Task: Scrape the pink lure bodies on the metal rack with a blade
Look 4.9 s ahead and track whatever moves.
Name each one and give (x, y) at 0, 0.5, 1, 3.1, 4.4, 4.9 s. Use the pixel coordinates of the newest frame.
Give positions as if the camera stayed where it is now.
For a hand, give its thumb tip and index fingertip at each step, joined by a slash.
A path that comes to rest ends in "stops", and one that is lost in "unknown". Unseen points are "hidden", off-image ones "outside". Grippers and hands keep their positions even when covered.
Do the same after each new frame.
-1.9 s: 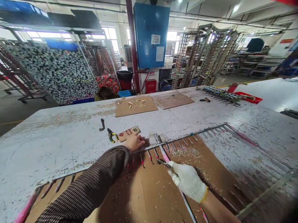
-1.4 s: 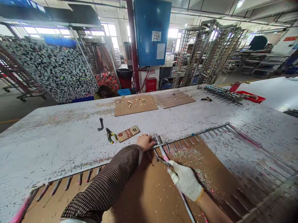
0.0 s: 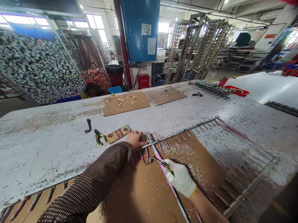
metal scraping tool with bent head: (159, 162) (159, 162) (161, 163) (146, 180) (99, 192) (102, 193)
left hand: (146, 144)/(141, 139) (147, 143)/(143, 138) (116, 151)/(116, 150) (72, 179)/(75, 174) (99, 167)/(95, 160) (100, 169)/(97, 161)
right hand: (166, 167)/(162, 162) (166, 167)/(162, 162) (167, 168)/(165, 163) (151, 192)/(144, 182) (114, 193)/(103, 187) (119, 195)/(105, 191)

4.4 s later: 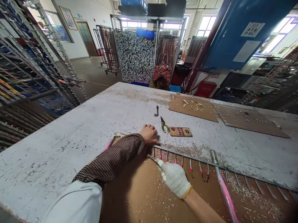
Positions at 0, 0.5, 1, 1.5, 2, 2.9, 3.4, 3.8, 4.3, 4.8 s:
metal scraping tool with bent head: (154, 160) (158, 163) (160, 162) (160, 162) (158, 161) (164, 161) (177, 166) (185, 163) (174, 154) (185, 146)
left hand: (158, 143)/(155, 135) (157, 145)/(155, 137) (157, 144)/(155, 137) (153, 144)/(154, 135) (155, 144)/(155, 135) (158, 144)/(160, 141) (159, 153)/(162, 152) (164, 154)/(163, 151) (166, 151)/(162, 151) (166, 150)/(162, 151)
right hand: (164, 170)/(158, 159) (169, 175)/(161, 163) (171, 171)/(164, 162) (171, 171)/(164, 162) (169, 172)/(164, 163) (174, 174)/(168, 163) (185, 177)/(181, 166) (190, 172)/(188, 164) (181, 164)/(178, 155) (185, 162)/(184, 150)

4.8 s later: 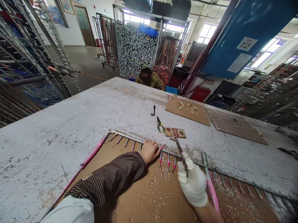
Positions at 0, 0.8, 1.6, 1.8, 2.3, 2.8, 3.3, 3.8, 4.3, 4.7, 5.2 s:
metal scraping tool with bent head: (179, 147) (175, 146) (167, 155) (183, 146) (167, 156) (186, 145) (168, 153) (169, 155) (170, 155) (171, 154) (171, 151)
right hand: (178, 163)/(178, 151) (177, 164)/(176, 152) (175, 165)/(173, 153) (178, 163)/(179, 151) (176, 165)/(173, 154) (182, 163)/(183, 152) (176, 167)/(174, 155) (177, 170)/(171, 156) (177, 168)/(173, 156) (178, 165)/(174, 153) (178, 167)/(176, 155)

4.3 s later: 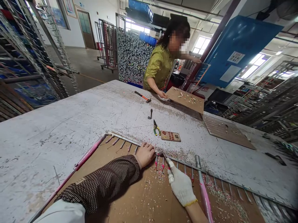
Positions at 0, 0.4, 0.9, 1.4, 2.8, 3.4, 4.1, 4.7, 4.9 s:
metal scraping tool with bent head: (165, 158) (166, 157) (166, 153) (172, 151) (166, 154) (176, 150) (177, 149) (167, 156) (166, 152)
right hand: (172, 171)/(168, 159) (172, 168)/(169, 156) (172, 170)/(171, 157) (172, 170)/(172, 159) (172, 171)/(170, 158) (174, 167)/(175, 155) (176, 165)/(176, 152) (176, 168)/(172, 155) (176, 168)/(171, 155)

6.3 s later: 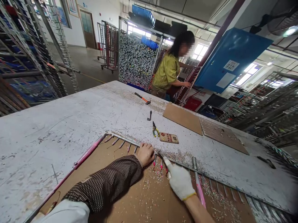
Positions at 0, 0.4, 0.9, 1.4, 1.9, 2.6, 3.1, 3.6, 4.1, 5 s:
metal scraping tool with bent head: (162, 157) (162, 158) (173, 150) (162, 156) (171, 154) (166, 159) (165, 158) (165, 160) (173, 152) (166, 162)
right hand: (175, 171)/(169, 158) (174, 170)/(168, 158) (175, 167)/(172, 155) (175, 169)/(170, 157) (177, 165)/(174, 155) (173, 172)/(168, 161) (170, 168)/(168, 159) (171, 168)/(169, 159) (174, 169)/(173, 159) (173, 170)/(170, 160)

